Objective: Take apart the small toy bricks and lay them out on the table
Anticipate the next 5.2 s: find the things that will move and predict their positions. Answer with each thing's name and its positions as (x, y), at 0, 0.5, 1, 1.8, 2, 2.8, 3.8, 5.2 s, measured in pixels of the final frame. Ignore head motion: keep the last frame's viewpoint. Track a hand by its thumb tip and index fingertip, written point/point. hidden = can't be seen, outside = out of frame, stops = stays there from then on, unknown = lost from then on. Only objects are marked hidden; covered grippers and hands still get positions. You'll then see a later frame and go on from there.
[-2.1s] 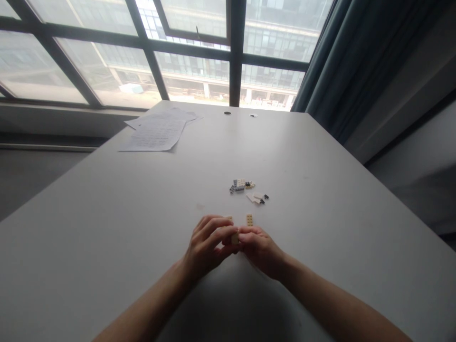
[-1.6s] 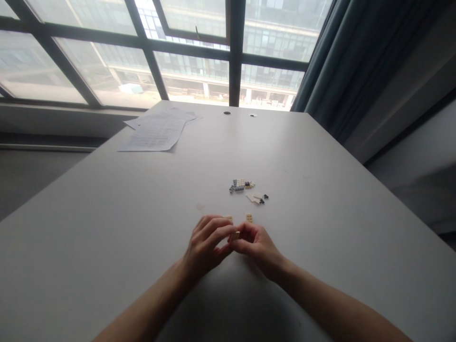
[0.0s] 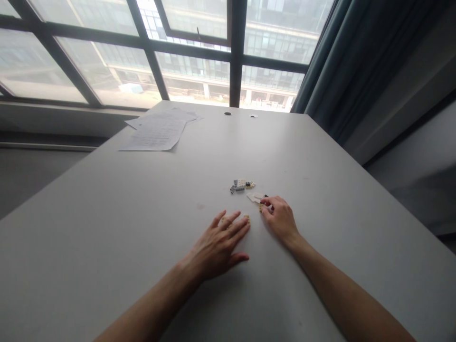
small tan plate: (261, 209) (261, 209) (261, 209) (261, 209) (261, 209) (261, 209) (261, 209) (259, 221)
narrow tan piece: hidden hidden hidden (244, 231) (241, 232) (242, 236) (269, 210) (264, 219)
left hand: (249, 258)/(252, 227) (242, 244)/(245, 225) (237, 237)/(242, 227) (237, 236)/(242, 233) (237, 235)/(239, 233) (239, 240)/(239, 238) (242, 246)/(242, 241) (249, 249)/(250, 231)
right hand: (264, 207)/(261, 202) (253, 188)/(249, 187) (248, 188)/(247, 189) (247, 228)/(245, 232) (247, 230)/(243, 232) (244, 235)/(247, 233) (272, 207)/(265, 202) (268, 220)/(265, 222)

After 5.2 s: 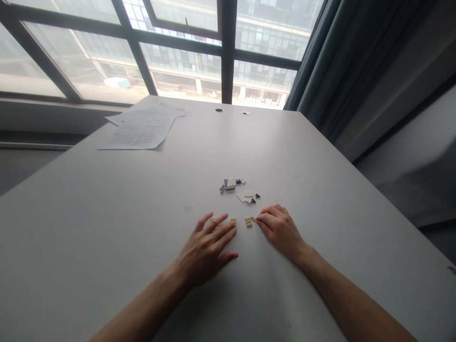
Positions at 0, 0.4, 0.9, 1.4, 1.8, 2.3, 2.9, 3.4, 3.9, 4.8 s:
long grey brick: (230, 188) (230, 188) (230, 188) (230, 188) (230, 188) (230, 188) (230, 188) (230, 188) (230, 188) (228, 228)
left hand: (238, 252)/(240, 233) (237, 252)/(239, 233) (237, 251)/(239, 232) (237, 252)/(239, 233) (237, 251)/(239, 232) (237, 251)/(240, 232) (237, 252)/(240, 233) (210, 224)/(214, 207) (212, 224)/(215, 211) (219, 231)/(224, 226)
right hand: (258, 221)/(256, 222) (255, 226)/(253, 215) (251, 226)/(249, 217) (253, 225)/(250, 217) (251, 225)/(248, 217) (252, 226)/(249, 218) (253, 225)/(250, 217) (255, 222)/(253, 213) (247, 197)/(243, 190) (228, 223)/(227, 226)

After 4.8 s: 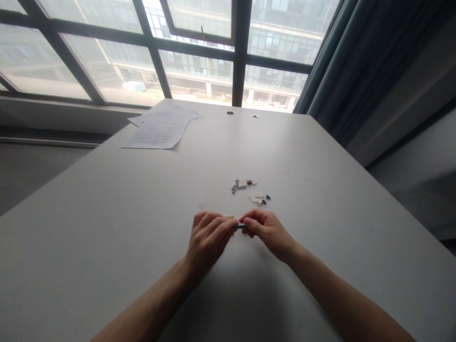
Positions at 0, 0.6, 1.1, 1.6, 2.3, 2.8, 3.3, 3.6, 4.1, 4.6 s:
long grey brick: (241, 225) (239, 227) (239, 228) (237, 228) (258, 207) (252, 213) (241, 225) (239, 226) (241, 233) (242, 233)
left hand: (233, 228)/(238, 223) (236, 232)/(233, 230) (237, 233)/(238, 228) (237, 236)/(234, 232) (245, 241)/(240, 231) (249, 249)/(251, 230) (240, 234)/(243, 221) (239, 232)/(239, 220) (244, 239)/(240, 226) (245, 239)/(242, 225)
right hand: (243, 220)/(240, 223) (244, 224)/(241, 225) (241, 231)/(241, 222) (240, 235)/(236, 219) (256, 216)/(255, 204) (254, 220)/(250, 211) (244, 235)/(241, 217) (246, 225)/(246, 218) (249, 228)/(244, 229) (245, 233)/(244, 231)

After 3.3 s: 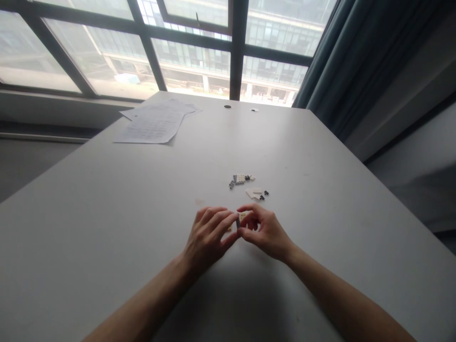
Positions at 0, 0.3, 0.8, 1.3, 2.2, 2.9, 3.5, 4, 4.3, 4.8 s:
long grey brick: (238, 221) (236, 222) (238, 230) (240, 229) hidden (249, 221) stops
left hand: (237, 230)/(240, 218) (236, 228)/(236, 217) (241, 235)/(237, 222) (242, 235)/(239, 222) (239, 237)/(246, 230) stops
right hand: (241, 232)/(238, 214) (244, 222)/(243, 214) (246, 224)/(241, 225) (243, 229)/(241, 227) (246, 231)/(248, 224) (248, 227)/(246, 221) (244, 228)/(244, 217) (251, 229)/(242, 221) (257, 226)/(246, 220) (250, 226)/(246, 217)

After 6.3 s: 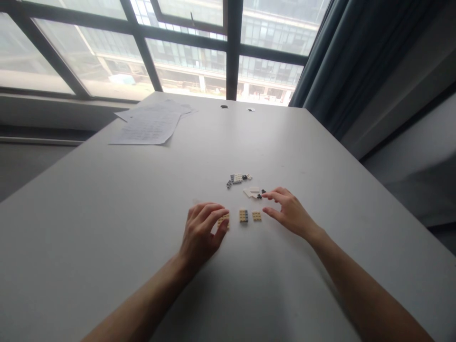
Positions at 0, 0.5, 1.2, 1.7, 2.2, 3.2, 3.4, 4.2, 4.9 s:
small tan plate: (256, 217) (256, 226) (244, 231) stops
narrow tan piece: (260, 217) (260, 226) hidden hidden (247, 232) stops
thin grey strip: (237, 182) (237, 182) (237, 182) (237, 182) (237, 182) (251, 200) (261, 222) (259, 227) (256, 217)
left hand: (225, 221)/(228, 216) (225, 222)/(229, 219) (237, 248)/(248, 238) (237, 247)/(247, 236) (230, 196)/(231, 187) (248, 204)/(247, 206) (257, 222)/(259, 224) (250, 217)/(249, 218) (220, 200)/(222, 198)
right hand: (264, 209)/(260, 198) (265, 236)/(253, 227) (252, 244)/(244, 236) (253, 245)/(244, 233) (259, 235)/(254, 226) (264, 229)/(263, 220) (265, 231)/(264, 231) (259, 234)/(257, 221) (255, 226)/(254, 214)

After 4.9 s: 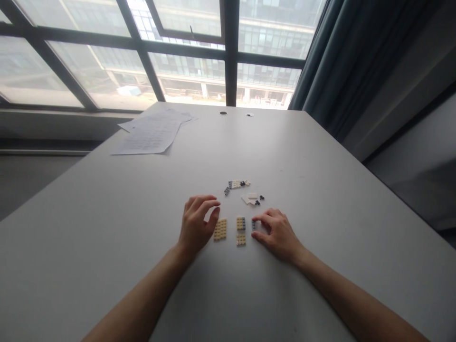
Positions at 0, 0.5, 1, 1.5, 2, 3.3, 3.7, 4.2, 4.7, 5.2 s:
small grey plate: (230, 184) (230, 184) (230, 184) (230, 183) (237, 212) (256, 227) stops
left hand: (216, 209)/(219, 206) (213, 206)/(215, 204) (211, 205)/(214, 204) (213, 205)/(215, 204) (232, 219)/(234, 211) (235, 226)/(238, 222) (232, 223)/(235, 220) (231, 222)/(233, 219) (224, 216)/(226, 212) (223, 216)/(226, 212)
right hand: (253, 234)/(252, 221) (253, 233)/(252, 220) (242, 194)/(236, 180) (232, 186)/(225, 181) (243, 209)/(239, 206) (262, 230)/(252, 220) (256, 233)/(248, 221) (256, 222)/(250, 210) (235, 189)/(230, 178) (232, 181)/(226, 176)

